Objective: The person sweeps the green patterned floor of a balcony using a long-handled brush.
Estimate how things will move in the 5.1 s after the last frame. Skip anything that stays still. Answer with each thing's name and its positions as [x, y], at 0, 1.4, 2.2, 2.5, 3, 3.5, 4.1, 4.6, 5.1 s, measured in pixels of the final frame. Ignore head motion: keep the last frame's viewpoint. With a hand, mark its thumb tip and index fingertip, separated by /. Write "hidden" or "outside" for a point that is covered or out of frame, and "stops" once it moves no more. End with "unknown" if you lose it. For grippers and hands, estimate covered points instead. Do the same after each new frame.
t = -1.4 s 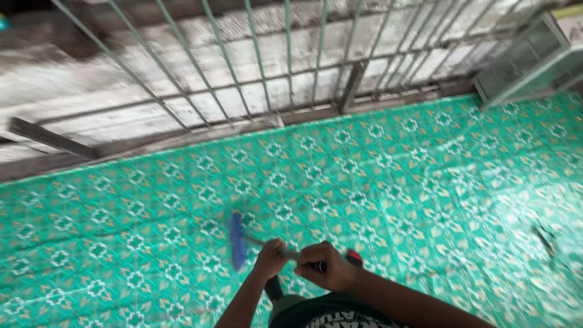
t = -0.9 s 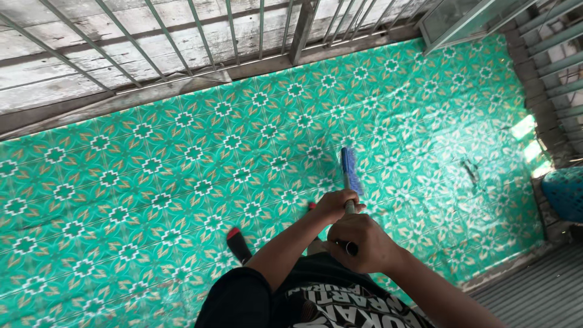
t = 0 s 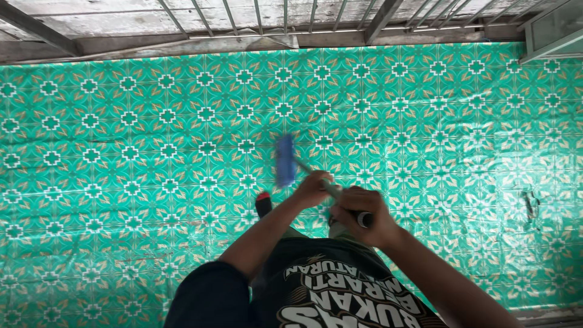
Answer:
long-handled brush with blue bristles: [305, 169] [311, 90] [329, 69] [335, 69] [256, 46] [372, 63] [398, 69] [350, 50] [349, 52]
left hand: [336, 191]/[329, 186] [335, 133]/[334, 124] [362, 98]/[362, 91] [373, 99]/[370, 91] [302, 67]/[293, 65] [398, 103]/[394, 97] [318, 97]/[308, 78] [301, 98]/[288, 81] [316, 85]/[307, 69]
right hand: [334, 211]/[343, 217] [339, 117]/[355, 119] [405, 81]/[399, 90] [431, 85]/[424, 81] [347, 68]/[339, 61] [436, 85]/[435, 78] [469, 61]/[462, 63] [361, 26]/[361, 28] [354, 57]/[368, 60]

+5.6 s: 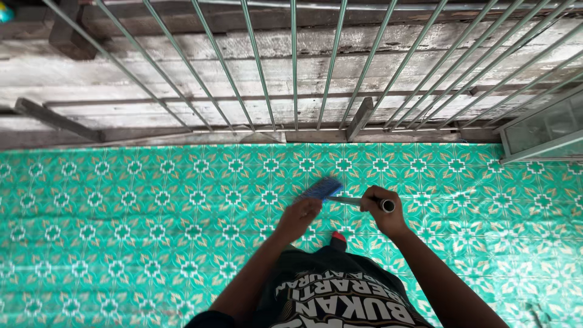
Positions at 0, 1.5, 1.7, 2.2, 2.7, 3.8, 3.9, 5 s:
long-handled brush with blue bristles: [348, 200] [360, 199] [340, 187] [226, 235] [255, 254] [239, 258] [215, 262] [360, 256]
left hand: [317, 210]/[320, 203] [321, 218]/[323, 212] [296, 229]/[297, 224] [232, 269]/[230, 259] [293, 278]/[284, 242] [279, 257]/[275, 247] [258, 260]/[254, 250] [365, 287]/[372, 274]
right hand: [365, 202]/[365, 206] [403, 189]/[403, 193] [376, 150]/[380, 153] [243, 234]/[252, 237] [298, 275]/[293, 268] [277, 305]/[285, 295] [252, 303]/[261, 295] [349, 319]/[371, 327]

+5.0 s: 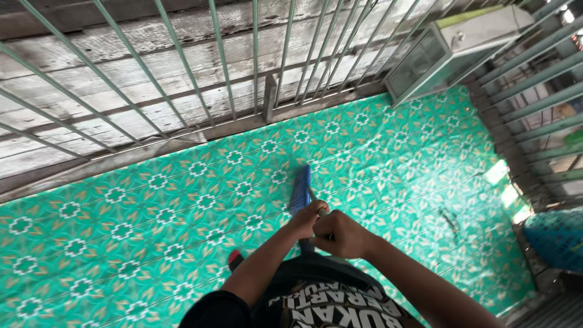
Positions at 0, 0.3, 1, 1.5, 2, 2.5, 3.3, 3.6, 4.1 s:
long-handled brush with blue bristles: [311, 195] [317, 185] [218, 183] [148, 293] outside outside outside outside outside
left hand: [323, 225]/[325, 212] [314, 203]/[297, 178] [210, 273]/[178, 273] outside outside outside outside outside outside
right hand: [316, 242]/[335, 240] [336, 220]/[356, 216] [230, 201]/[247, 196] [102, 303]/[128, 286] outside outside outside outside outside

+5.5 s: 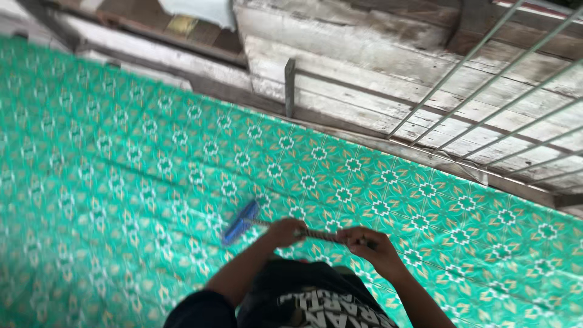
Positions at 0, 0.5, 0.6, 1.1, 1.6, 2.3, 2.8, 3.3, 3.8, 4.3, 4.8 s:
long-handled brush with blue bristles: [266, 224] [291, 255] [296, 253] [407, 292] [450, 305] [334, 286] [275, 317] [203, 298] [68, 276] [28, 257] [43, 237]
left hand: [304, 240]/[303, 228] [331, 275]/[330, 265] [339, 282]/[336, 271] [421, 316]/[421, 306] [467, 327]/[462, 315] [309, 315]/[300, 300] outside outside outside outside outside/[4, 290]
right hand: [351, 248]/[350, 247] [397, 286]/[393, 299] [405, 298]/[403, 314] outside outside [377, 283]/[376, 287] [269, 302]/[279, 298] [174, 276]/[188, 281] [45, 235]/[61, 237] [16, 214]/[24, 219] [34, 205]/[41, 207]

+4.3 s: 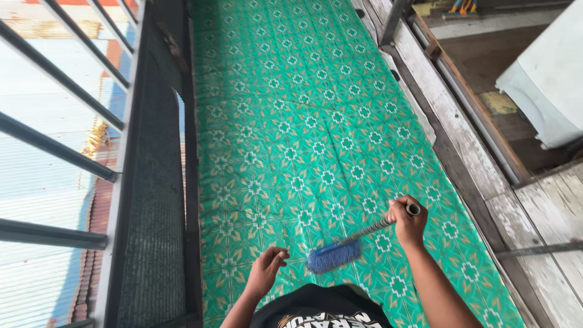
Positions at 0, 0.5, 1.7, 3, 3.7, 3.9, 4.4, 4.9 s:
long-handled brush with blue bristles: [362, 233] [362, 215] [336, 135] [314, 46] [335, 72] [345, 83] [358, 96] [379, 106]
left hand: [282, 254]/[286, 254] [293, 206]/[297, 207] [283, 114]/[286, 118] [307, 81]/[306, 76] [330, 112]/[332, 108] [339, 124]/[342, 120] [343, 137]/[346, 134] [359, 145]/[362, 144]
right hand: [393, 201]/[394, 212] [384, 189]/[387, 197] [322, 110]/[328, 117] [325, 58]/[323, 55] [347, 72]/[351, 72] [359, 84]/[358, 87] [369, 100]/[371, 104] [384, 108]/[389, 112]

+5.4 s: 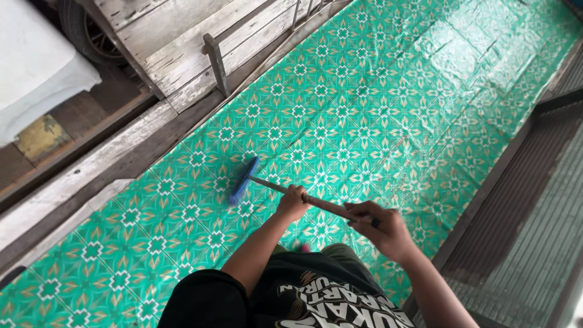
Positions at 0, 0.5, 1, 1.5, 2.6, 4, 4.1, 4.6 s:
long-handled brush with blue bristles: [278, 189] [278, 188] [358, 129] [323, 124] [388, 76] [458, 20] [473, 10] outside
left hand: [309, 201]/[303, 195] [305, 194]/[296, 190] [380, 152]/[368, 150] [337, 149]/[329, 146] [390, 109]/[382, 105] [444, 56]/[440, 54] [454, 49]/[452, 46] [494, 21]/[488, 18]
right hand: [354, 223]/[350, 212] [356, 173]/[351, 171] [439, 149]/[433, 142] [409, 124]/[402, 118] [473, 65]/[475, 58] [526, 10]/[524, 5] outside outside

